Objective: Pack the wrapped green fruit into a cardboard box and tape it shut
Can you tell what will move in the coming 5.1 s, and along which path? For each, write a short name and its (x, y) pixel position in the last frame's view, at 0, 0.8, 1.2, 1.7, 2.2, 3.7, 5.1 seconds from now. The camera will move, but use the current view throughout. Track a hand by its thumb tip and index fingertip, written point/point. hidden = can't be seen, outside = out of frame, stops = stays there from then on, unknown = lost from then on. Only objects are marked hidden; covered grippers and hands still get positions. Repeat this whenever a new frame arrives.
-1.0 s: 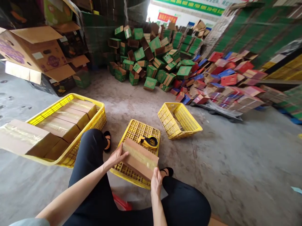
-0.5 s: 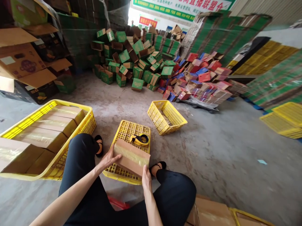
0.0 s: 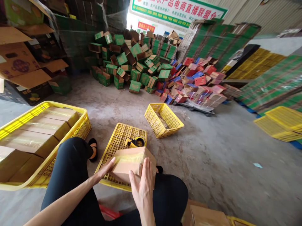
small taped brown cardboard box: (133, 164) (119, 158) (116, 159) (119, 161) (121, 159) (121, 158) (121, 163)
left hand: (115, 156)/(118, 157) (107, 170)/(113, 155) (108, 169)/(113, 154) (111, 166)/(116, 148) (109, 177)/(114, 158) (112, 179)/(118, 158) (116, 183)/(123, 165)
right hand: (131, 172)/(147, 159) (115, 158)/(113, 148) (117, 150)/(115, 141) (121, 173)/(121, 158) (117, 172)/(115, 157) (120, 169)/(120, 155) (131, 171)/(135, 157)

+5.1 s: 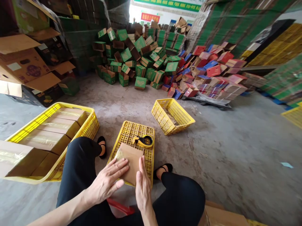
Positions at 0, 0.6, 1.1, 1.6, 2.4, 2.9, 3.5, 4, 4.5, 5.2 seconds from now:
small taped brown cardboard box: (128, 163) (125, 163) (128, 164) (134, 162) (131, 160) (132, 163) stops
left hand: (124, 183)/(131, 165) (124, 190)/(131, 175) (117, 158)/(120, 154) (115, 152)/(119, 154) (124, 170)/(124, 152) (130, 168)/(126, 151) (128, 191)/(132, 175) (121, 175)/(117, 156) (135, 188)/(131, 167) (135, 179)/(134, 160)
right hand: (139, 171)/(143, 157) (128, 166)/(128, 152) (135, 179)/(144, 168) (118, 165)/(125, 150) (131, 164)/(130, 153) (139, 163)/(146, 154) (133, 186)/(132, 172) (133, 176)/(143, 165) (125, 177)/(129, 165) unknown

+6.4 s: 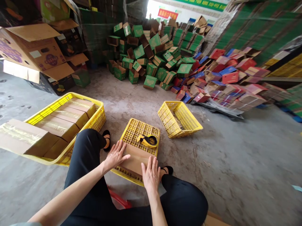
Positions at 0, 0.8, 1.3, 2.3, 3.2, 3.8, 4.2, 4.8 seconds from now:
left hand: (129, 156)/(125, 143) (135, 163)/(133, 150) (127, 160)/(123, 147) (120, 166)/(124, 155) (128, 154)/(125, 143) (131, 181)/(132, 164) (126, 178)/(129, 166) (131, 166)/(126, 151)
right hand: (143, 163)/(150, 156) (129, 162)/(133, 151) (140, 167)/(148, 160) (134, 172)/(139, 162) unknown

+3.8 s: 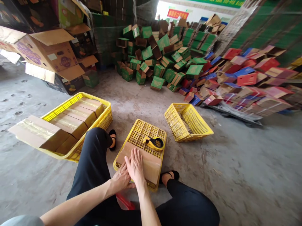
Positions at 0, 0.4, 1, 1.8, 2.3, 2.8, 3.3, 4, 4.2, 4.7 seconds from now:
left hand: (135, 184)/(138, 166) (131, 179)/(134, 168) (136, 167)/(131, 152) (130, 157)/(127, 144) (123, 154)/(123, 146) (133, 166)/(130, 151) (145, 184)/(142, 165) (127, 154)/(126, 146) (127, 152)/(124, 148) (126, 147)/(123, 147)
right hand: (126, 156)/(133, 149) (119, 156)/(124, 148) (147, 171)/(154, 165) (134, 164)/(144, 157) (118, 160)/(123, 148) (140, 176)/(148, 167) (145, 171)/(155, 165) (119, 158)/(122, 147) (137, 166)/(142, 158) (151, 171)/(160, 169)

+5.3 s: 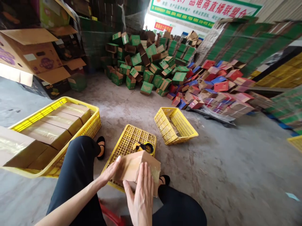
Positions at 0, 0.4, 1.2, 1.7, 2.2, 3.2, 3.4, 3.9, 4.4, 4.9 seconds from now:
small taped brown cardboard box: (138, 169) (129, 167) (129, 169) stops
left hand: (119, 157)/(121, 155) (112, 188)/(120, 168) (122, 181)/(129, 167) (128, 182)/(131, 163) (130, 184)/(131, 160) (126, 182)/(128, 158) (123, 181)/(125, 158) (124, 179)/(123, 155) (124, 182)/(121, 157) (125, 188)/(124, 159)
right hand: (125, 181)/(143, 164) (113, 186)/(122, 166) (133, 174)/(134, 161) (135, 171)/(135, 161) (135, 173)/(135, 161) (144, 168)/(142, 159) (149, 168)/(146, 160) (141, 171)/(143, 159) (141, 173)/(142, 161) (129, 188)/(141, 170)

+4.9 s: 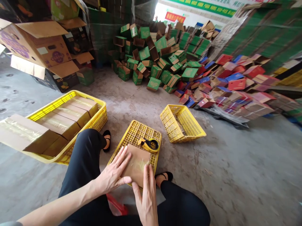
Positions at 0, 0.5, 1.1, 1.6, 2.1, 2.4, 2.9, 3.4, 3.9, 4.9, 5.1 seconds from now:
left hand: (131, 181)/(131, 154) (128, 192)/(134, 167) (124, 177)/(128, 160) (119, 174)/(125, 163) (123, 169)/(129, 155) (125, 173)/(129, 156) (139, 197)/(144, 167) (138, 202)/(144, 172) (138, 200)/(143, 168) (144, 193)/(146, 163) (141, 191)/(145, 162)
right hand: (135, 181)/(147, 165) (132, 183)/(139, 170) (129, 180)/(133, 166) (125, 169)/(127, 158) (124, 179)/(127, 163) (137, 186)/(142, 171) (144, 180)/(145, 169) (143, 187)/(142, 177) (143, 186)/(144, 173) (146, 167)/(148, 157) (145, 169)/(149, 159)

